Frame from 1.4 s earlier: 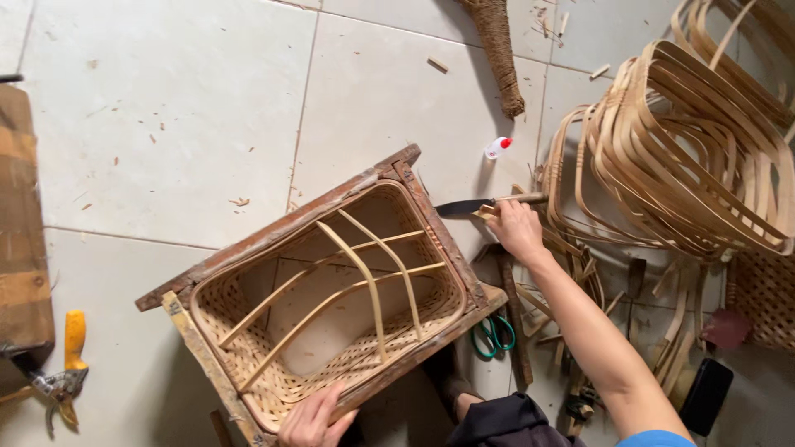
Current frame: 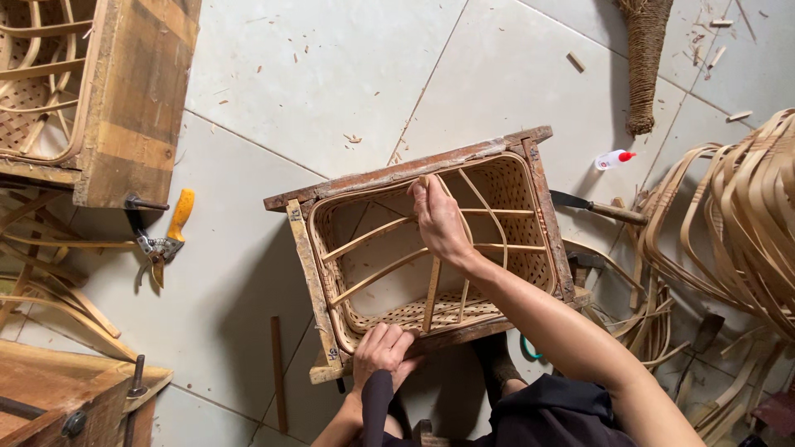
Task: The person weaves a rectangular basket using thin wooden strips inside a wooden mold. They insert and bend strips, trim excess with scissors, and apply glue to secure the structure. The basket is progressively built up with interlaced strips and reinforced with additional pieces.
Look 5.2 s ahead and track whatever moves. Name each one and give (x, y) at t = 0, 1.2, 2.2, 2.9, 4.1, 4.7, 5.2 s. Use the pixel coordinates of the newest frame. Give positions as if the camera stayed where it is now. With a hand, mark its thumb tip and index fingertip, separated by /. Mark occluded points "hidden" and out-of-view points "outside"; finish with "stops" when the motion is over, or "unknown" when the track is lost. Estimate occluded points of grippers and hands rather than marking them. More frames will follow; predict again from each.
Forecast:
wooden mold with woven basket: (425, 255) (405, 263) (426, 253) (422, 255) (429, 245) (439, 234) (433, 246)
short thin bamboo strip: (434, 279) hidden (428, 277) (409, 280) (401, 263) stops
short thin bamboo strip: hidden (462, 262) (462, 238) stops
left hand: (416, 361)/(410, 341) (346, 196)/(388, 188) (350, 202)/(354, 192) (349, 203)/(355, 194) (338, 311)/(298, 277) (322, 304)/(325, 282) (327, 266)/(325, 256)
right hand: (419, 183)/(414, 195) (435, 207)/(438, 183) (405, 186)/(398, 185) (377, 208)/(385, 211) (531, 237)/(525, 222) (532, 250)/(531, 243) (596, 252)/(594, 243)

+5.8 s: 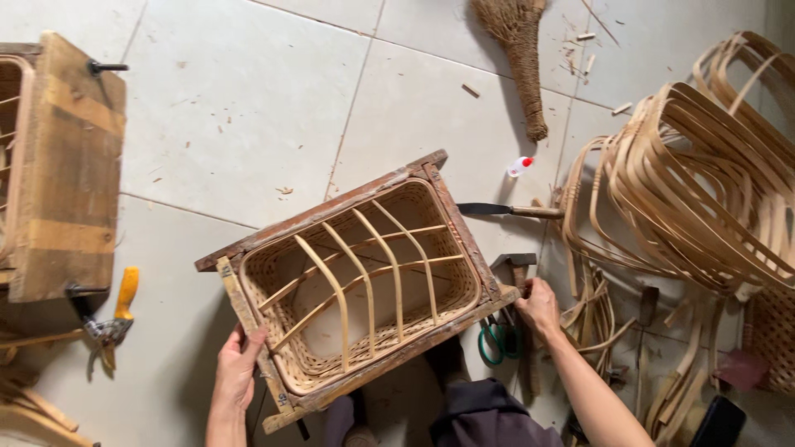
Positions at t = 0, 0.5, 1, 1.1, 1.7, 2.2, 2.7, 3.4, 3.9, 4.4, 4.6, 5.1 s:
wooden mold with woven basket: (358, 288) (365, 269) (358, 266) (357, 267) (351, 268) (358, 279) (360, 283) (354, 284) (356, 277) (357, 273) (348, 274) (345, 269)
hammer with wooden handle: (523, 310) (512, 249) (302, 258) (296, 260) (346, 223) (437, 198) (484, 215) (522, 288) (495, 350) (443, 346) (467, 341) (539, 302)
left hand: (262, 329)/(259, 314) (280, 316)/(265, 296) (279, 310)/(256, 287) (279, 310)/(256, 288) (274, 299)/(213, 278) (301, 247)/(307, 214) (307, 256)/(306, 222) (290, 390)/(268, 360) (300, 377)/(279, 352) (300, 375)/(276, 349) (301, 375)/(257, 345) (388, 370)/(396, 337)
right hand: (512, 289)/(523, 276) (498, 236)/(500, 221) (290, 261)/(271, 241) (285, 264)/(267, 243) (330, 224)/(309, 202) (426, 209)/(415, 181) (473, 220)/(468, 190) (515, 301)/(513, 271) (491, 353)/(477, 326) (444, 369)/(412, 343) (476, 354)/(456, 325) (536, 298)/(549, 287)

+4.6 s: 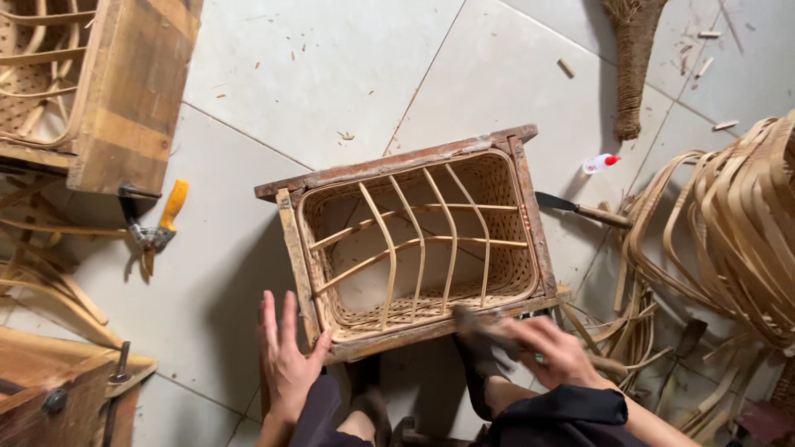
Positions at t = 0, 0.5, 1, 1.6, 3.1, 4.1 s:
wooden mold with woven basket: (412, 246) (413, 234) (406, 240) (396, 189) (390, 211) (390, 211)
hammer with wooden handle: (528, 344) (590, 316) (596, 316) (596, 316) (573, 299) (559, 231)
flat brown wooden stick: (262, 340) (262, 340) (262, 340) (262, 340) (261, 331) (383, 163)
left hand: (334, 331)/(298, 293) (421, 347)/(438, 317) (301, 317)/(291, 286) (268, 293)/(267, 276) (267, 337)/(262, 332) (381, 176)/(385, 169)
right hand: (518, 354)/(508, 321) (579, 309)/(596, 301) (525, 237)/(522, 214) (551, 226)/(551, 202) (568, 285)/(583, 276) (541, 244)/(535, 233)

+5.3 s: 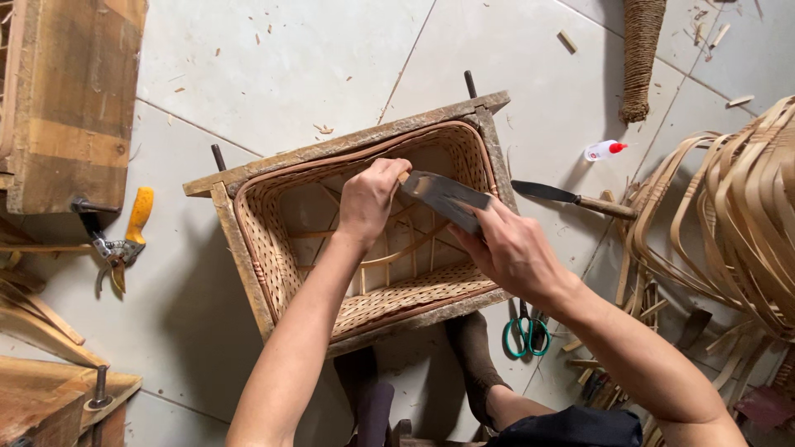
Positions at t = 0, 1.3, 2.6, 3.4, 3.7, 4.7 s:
hammer with wooden handle: (484, 223) (413, 251) (543, 272) stops
flat brown wooden stick: (402, 178) (291, 185) (230, 320) stops
long flat bamboo strip: (317, 235) (317, 235) (395, 215) (377, 219) stops
left hand: (398, 174)/(405, 165) (293, 193)/(299, 182) (255, 249)/(247, 249) (257, 250)/(251, 250) (257, 250)/(253, 252) (258, 253)/(256, 257)
right hand: (455, 226)/(463, 208) (398, 259)/(392, 230) (331, 231)/(322, 222) (293, 250)/(305, 231) (292, 249)/(311, 234) (315, 242)/(332, 234)

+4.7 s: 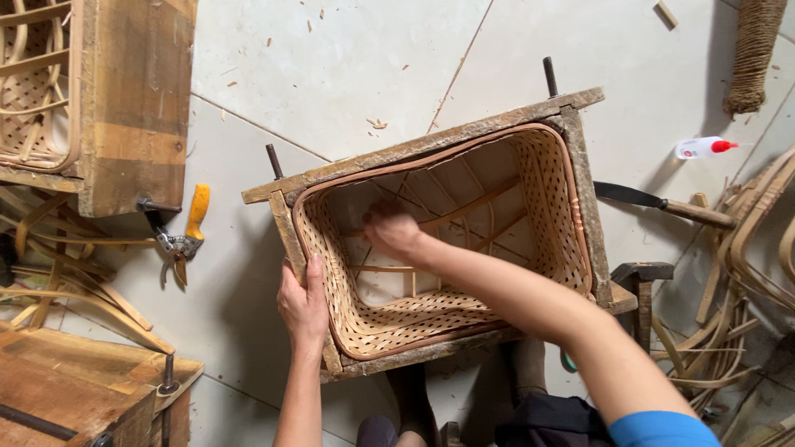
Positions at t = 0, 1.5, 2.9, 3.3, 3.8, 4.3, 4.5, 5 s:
wooden mold with woven basket: (439, 236) (439, 234) (451, 255) (449, 249) (449, 248) (446, 245) (440, 249) (452, 248)
long flat bamboo strip: (437, 221) (438, 207) (438, 215) (430, 212) (427, 202) (427, 204) (429, 208) (455, 276)
left hand: (314, 259)/(309, 259) (321, 253)/(268, 221) (377, 165)/(375, 113) (375, 165)/(374, 114) (372, 167)/(375, 115) (373, 164)/(375, 114) (372, 161)/(375, 110) (349, 161)/(348, 146)
right hand: (366, 241)/(383, 232) (356, 233)/(336, 224) (394, 202)/(377, 173) (388, 191)/(374, 169) (402, 183)/(380, 157) (410, 188)/(378, 163) (398, 191)/(369, 157) (589, 352)/(576, 340)

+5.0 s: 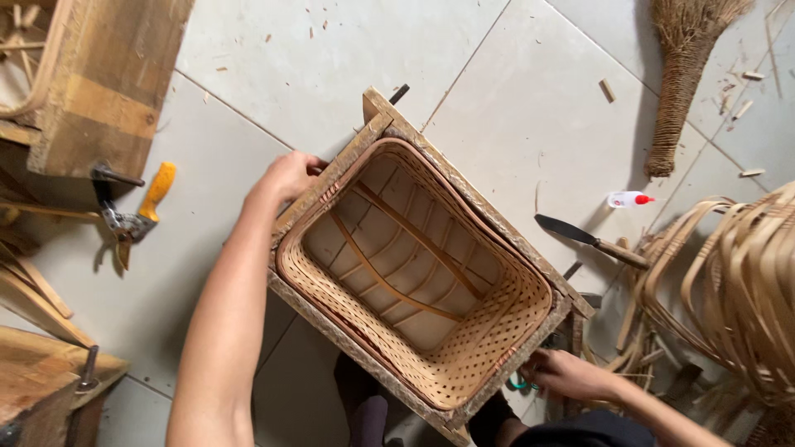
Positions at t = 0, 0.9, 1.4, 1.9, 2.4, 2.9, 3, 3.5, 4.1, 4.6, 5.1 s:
wooden mold with woven basket: (414, 267) (405, 247) (422, 247) (418, 251) (407, 263) (399, 266) (401, 266) (387, 264) stops
small glue bottle with red cap: (627, 199) (627, 199) (627, 199) (627, 199) (627, 199) (627, 199) (627, 199) (622, 217) (585, 245) (545, 249) (541, 243)
left hand: (324, 172)/(325, 157) (203, 248)/(195, 224) (281, 274)/(277, 252) (297, 237)/(278, 213) (285, 208)/(250, 194) (426, 223)/(412, 176) (429, 223)/(417, 177) (419, 378)/(426, 340) (430, 355)/(455, 342) (285, 326)/(271, 305) (283, 332)/(276, 311)
right hand: (526, 375)/(515, 364) (548, 258)/(543, 222) (527, 231)/(530, 211) (538, 243)/(533, 218) (531, 259)/(532, 247) (548, 258)/(547, 251) (551, 255)/(550, 249) (600, 204)/(639, 199) (562, 256)/(577, 242) (525, 254)/(551, 232) (523, 248)/(547, 227)

